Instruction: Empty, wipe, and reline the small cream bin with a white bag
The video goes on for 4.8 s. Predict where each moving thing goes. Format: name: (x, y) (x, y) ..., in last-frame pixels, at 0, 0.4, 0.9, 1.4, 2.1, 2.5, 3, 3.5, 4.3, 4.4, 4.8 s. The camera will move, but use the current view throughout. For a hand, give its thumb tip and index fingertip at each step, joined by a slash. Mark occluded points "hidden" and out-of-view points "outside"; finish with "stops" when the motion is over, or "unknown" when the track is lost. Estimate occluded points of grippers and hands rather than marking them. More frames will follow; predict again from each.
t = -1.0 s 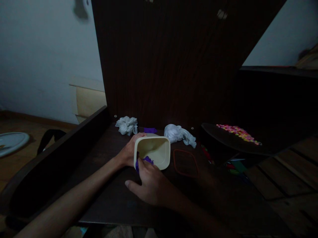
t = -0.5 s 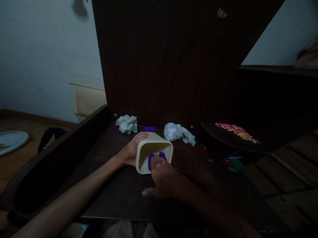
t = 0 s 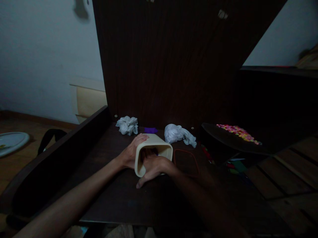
purple wiping cloth: (153, 152) (148, 157) (157, 164) (150, 152) (156, 166) (148, 153) (147, 166) (153, 157) (152, 171) (157, 169) (157, 162)
left hand: (146, 171)/(146, 141) (145, 162)/(145, 139) (147, 170)/(148, 141) (146, 171)/(146, 142) (144, 170)/(146, 141) (145, 170)/(145, 140) (144, 167)/(145, 139) (146, 169)/(147, 140) (147, 170)/(148, 140) (147, 169)/(148, 139) (148, 167)/(145, 133)
right hand: (135, 191)/(140, 156) (128, 200)/(132, 158) (145, 211)/(149, 162) (136, 191)/(138, 164) (145, 215)/(145, 164) (135, 200)/(137, 162) (136, 229)/(137, 164) (142, 200)/(144, 158) (150, 228)/(143, 168) (150, 215)/(148, 167) (155, 169)/(150, 165)

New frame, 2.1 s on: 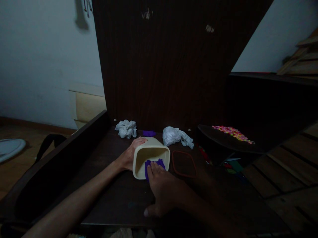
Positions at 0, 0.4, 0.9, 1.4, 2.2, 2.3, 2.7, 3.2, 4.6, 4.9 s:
small cream plastic bin: (151, 157) (151, 157) (150, 156) (152, 157) (153, 157) (153, 157) (151, 155) (156, 144) (152, 154) (150, 154)
purple wiping cloth: (155, 167) (147, 155) (146, 167) (152, 159) (151, 172) (156, 170) (156, 163) (149, 155) (154, 159) (150, 155)
left hand: (144, 172)/(144, 143) (144, 172)/(143, 143) (144, 169)/(144, 141) (146, 171)/(145, 143) (146, 172)/(146, 142) (146, 171)/(147, 142) (147, 169)/(144, 136) (145, 156)/(143, 136) (148, 169)/(143, 139) (148, 172)/(143, 140)
right hand: (145, 216)/(144, 166) (135, 202)/(136, 165) (137, 228)/(137, 166) (142, 202)/(143, 161) (150, 227)/(142, 170) (150, 215)/(147, 169) (154, 171)/(149, 167) (148, 159)/(143, 153) (144, 191)/(147, 167) (136, 190)/(140, 160)

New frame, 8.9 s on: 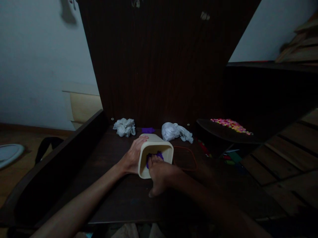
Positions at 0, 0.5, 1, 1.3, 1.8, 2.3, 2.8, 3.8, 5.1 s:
small cream plastic bin: (155, 156) (154, 155) (152, 155) (152, 152) (153, 142) (148, 145) (148, 148) (149, 151) (151, 152)
purple wiping cloth: (155, 159) (153, 154) (154, 166) (156, 160) (148, 153) (137, 157) (136, 155) (146, 150) (148, 151)
left hand: (150, 170)/(147, 142) (150, 169)/(146, 143) (149, 170)/(144, 139) (148, 166)/(142, 136) (144, 158)/(142, 134) (143, 153)/(136, 133) (142, 153)/(137, 135) (147, 165)/(139, 137) (148, 166)/(141, 139)
right hand: (152, 198)/(148, 157) (135, 195)/(142, 169) (149, 205)/(145, 167) (154, 170)/(150, 162) (145, 159)/(144, 157) (129, 168)/(132, 159) (123, 175)/(132, 155) (136, 185)/(139, 164) (144, 190)/(141, 156)

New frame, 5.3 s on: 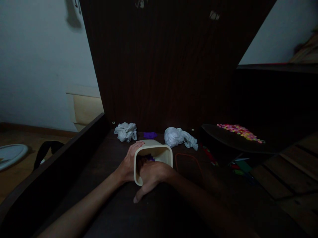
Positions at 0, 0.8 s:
purple wiping cloth: (148, 159) (155, 164)
right hand: (136, 206)/(138, 173) (152, 217)/(147, 166)

